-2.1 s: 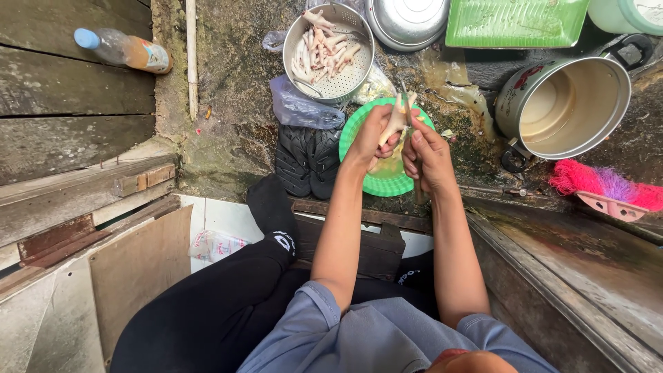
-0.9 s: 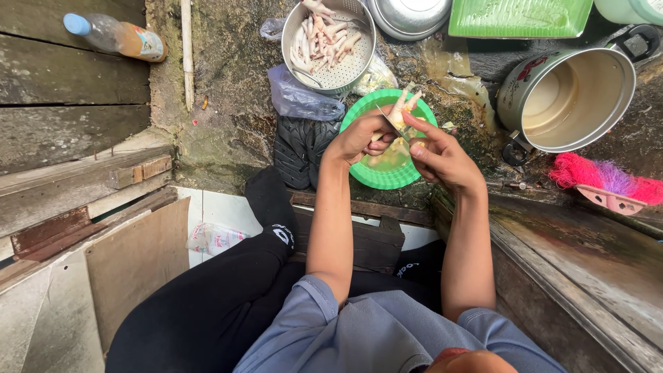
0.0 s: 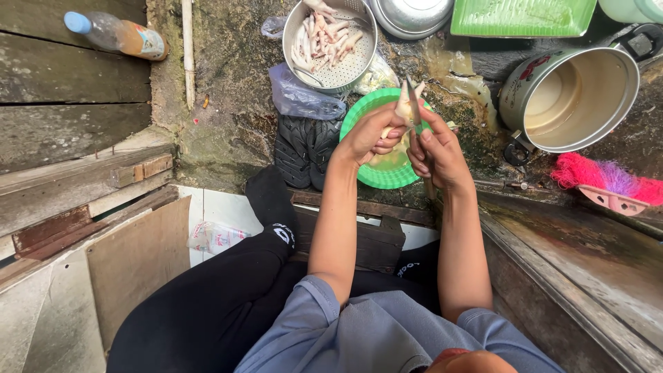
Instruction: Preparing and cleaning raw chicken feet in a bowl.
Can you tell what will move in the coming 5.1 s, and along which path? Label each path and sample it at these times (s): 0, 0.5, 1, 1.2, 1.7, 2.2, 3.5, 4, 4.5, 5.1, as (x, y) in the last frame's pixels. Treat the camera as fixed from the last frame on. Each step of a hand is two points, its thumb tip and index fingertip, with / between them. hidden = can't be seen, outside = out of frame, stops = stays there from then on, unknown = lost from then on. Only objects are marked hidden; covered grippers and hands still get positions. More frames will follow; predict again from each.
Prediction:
kitchen knife with wooden handle: (416, 116) (403, 122) (405, 128) (402, 125) (402, 117) (412, 110) (453, 116) (462, 111) (466, 108) (414, 107)
raw chicken foot: (404, 109) (405, 112) (405, 115) (404, 114) (404, 111) (412, 107) (425, 107) (416, 100) (407, 104) (399, 102)
left hand: (401, 118)/(416, 110) (401, 122)/(388, 135) (400, 115)/(412, 118) (400, 121)/(384, 135) (405, 118)/(409, 129) (408, 119)/(429, 103) (410, 103)/(422, 101) (399, 103)/(414, 98) (420, 112)/(422, 110) (412, 101)/(416, 110)
right hand: (425, 132)/(415, 107) (411, 137)/(407, 116) (413, 142)/(409, 116) (411, 140)/(408, 119) (409, 131)/(409, 114) (418, 122)/(417, 106) (472, 109)/(448, 96) (482, 108)/(458, 95) (485, 108)/(460, 92) (415, 120)/(426, 98)

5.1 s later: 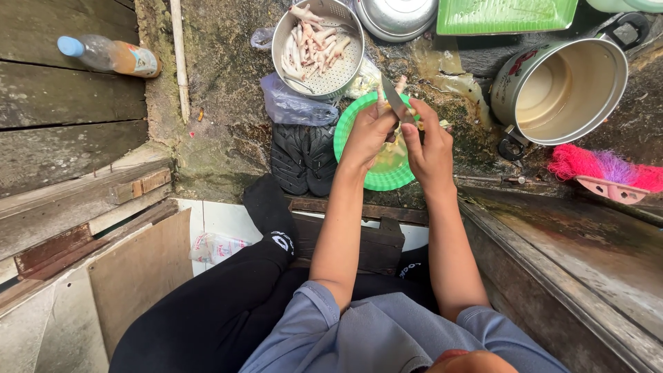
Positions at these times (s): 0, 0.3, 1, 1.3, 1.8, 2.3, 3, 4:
kitchen knife with wooden handle: (402, 111) (424, 110) (406, 106) (434, 99) (412, 109) (411, 108) (408, 135) (403, 121)
raw chicken foot: (388, 107) (394, 110) (391, 107) (399, 110) (391, 107) (395, 113) (401, 145) (386, 129)
left hand: (401, 105)/(406, 113) (405, 110)/(407, 112) (402, 109)/(402, 120) (409, 113)/(414, 121) (405, 110)/(407, 117) (409, 117)/(412, 114) (404, 150)/(401, 141) (397, 131)/(397, 136)
right hand: (404, 123)/(413, 101) (426, 118)/(423, 108) (413, 125)/(414, 107) (439, 117)/(424, 110) (415, 125)/(419, 98) (416, 122)/(413, 116) (417, 125)/(398, 148) (409, 128)/(401, 134)

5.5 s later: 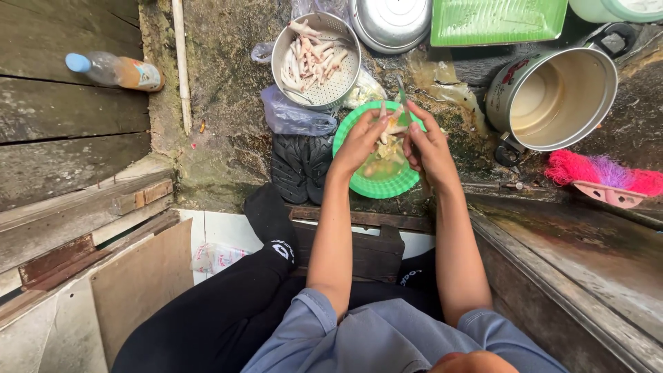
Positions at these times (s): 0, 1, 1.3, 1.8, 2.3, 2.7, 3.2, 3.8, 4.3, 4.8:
kitchen knife with wooden handle: (407, 117) (440, 140) (458, 142) (454, 143) (433, 140) (414, 146) (408, 147) (409, 162) (403, 158) (401, 163)
raw chicken foot: (390, 126) (406, 128) (415, 131) (407, 136) (404, 133) (408, 139) (399, 136) (380, 128) (387, 132) (396, 143)
left hand: (385, 119)/(392, 118) (410, 144)/(414, 102) (421, 144)/(424, 120) (417, 148)/(429, 114) (422, 147)/(413, 116) (419, 157)/(417, 121) (416, 158)/(410, 119) (394, 136)/(389, 106) (402, 154)/(395, 115) (403, 177)/(411, 142)
right hand: (410, 124)/(408, 103) (462, 137)/(421, 98) (484, 135)/(426, 104) (479, 135)/(428, 99) (442, 152)/(432, 121) (433, 166)/(421, 141) (423, 163)/(416, 144) (426, 176)/(415, 156) (413, 175)/(406, 127) (414, 180)/(401, 149)

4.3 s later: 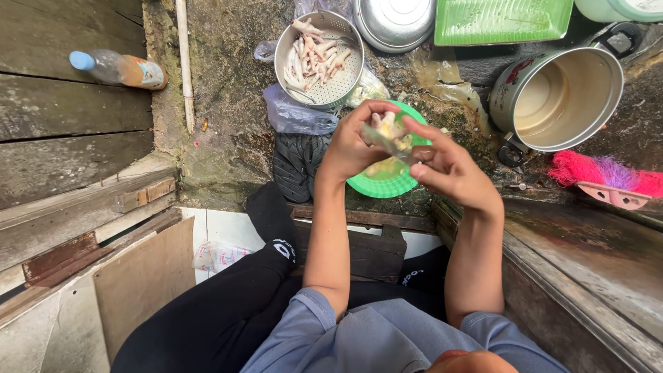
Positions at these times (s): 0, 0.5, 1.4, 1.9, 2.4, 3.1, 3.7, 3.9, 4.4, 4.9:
kitchen knife with wooden handle: (402, 154) (400, 159) (397, 164) (409, 145) (418, 142) (417, 134) (413, 131) (439, 124) (426, 131) (425, 141)
raw chicken foot: (386, 128) (395, 139) (394, 142) (393, 141) (391, 137) (382, 128) (380, 125) (382, 127) (386, 114) (375, 113)
left hand: (401, 151)/(395, 112) (403, 174)/(410, 138) (402, 176)/(411, 141) (402, 162)/(408, 131) (400, 158)/(407, 124) (377, 138)/(394, 118) (390, 135)/(389, 110) (393, 139)/(393, 111) (385, 127)/(394, 119) (391, 119)/(385, 116)
right hand: (412, 172)/(405, 123) (414, 176)/(400, 145) (411, 179)/(401, 151) (423, 156)/(409, 136) (432, 147)/(410, 132) (419, 132)/(404, 131) (418, 130)/(406, 119) (444, 119)/(439, 86) (436, 123)/(413, 108) (430, 123)/(406, 117)

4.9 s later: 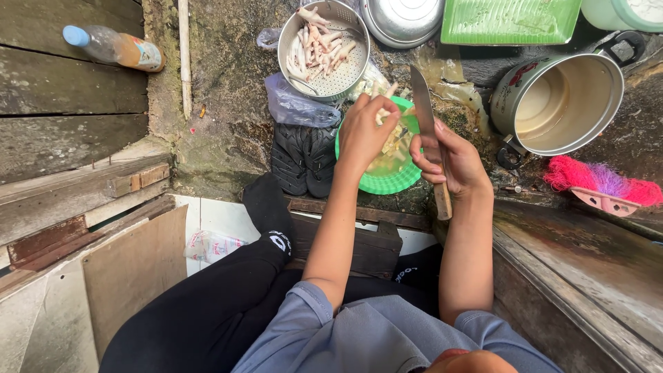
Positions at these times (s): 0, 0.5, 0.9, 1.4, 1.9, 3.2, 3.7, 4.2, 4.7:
kitchen knife with wooden handle: (431, 140) (458, 119) (452, 126) (440, 128) (463, 126) (452, 136) (449, 130) (449, 124) (408, 145)
raw chicken foot: (381, 109) (400, 126) (408, 131) (394, 140) (390, 137) (399, 128) (396, 135) (391, 127) (401, 133)
left hand: (397, 116)/(391, 112) (404, 139)/(412, 110) (433, 147)/(417, 123) (417, 147)/(407, 134) (420, 145)/(402, 136) (426, 140)/(425, 121) (418, 145)/(413, 129) (415, 138)/(397, 105) (419, 140)/(409, 116)
right hand: (438, 122)/(413, 115) (449, 110)/(448, 90) (427, 128)/(430, 97) (426, 132)/(412, 122) (427, 139)/(430, 129) (428, 126)/(431, 124) (430, 128)/(424, 115) (459, 144)/(436, 124) (416, 162)/(414, 126)

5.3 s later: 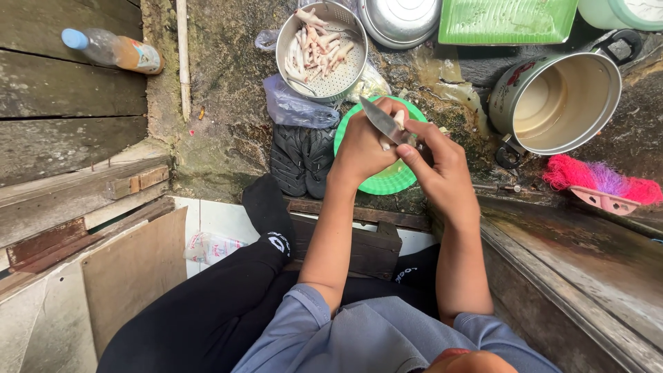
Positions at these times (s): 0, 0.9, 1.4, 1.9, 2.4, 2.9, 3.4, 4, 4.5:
kitchen knife with wooden handle: (399, 135) (404, 131) (425, 143) (399, 172) (390, 168) (389, 159) (389, 144) (383, 133) (409, 118)
raw chicken foot: (395, 130) (387, 127) (393, 132) (388, 123) (388, 117) (385, 116) (391, 136) (387, 132) (393, 126)
left hand: (408, 134)/(399, 117) (403, 139)/(392, 115) (403, 150)/(401, 117) (409, 145)/(397, 90) (394, 133)/(398, 99) (389, 131)/(391, 85) (387, 157)/(403, 109) (384, 151)/(384, 91) (389, 142)/(387, 87)
right hand: (400, 149)/(407, 126) (418, 141)/(405, 128) (441, 149)/(413, 142) (400, 146)/(392, 157) (389, 148)/(379, 161) (425, 126)/(436, 91) (398, 157)/(397, 119) (388, 145)/(388, 122) (415, 117)/(400, 110)

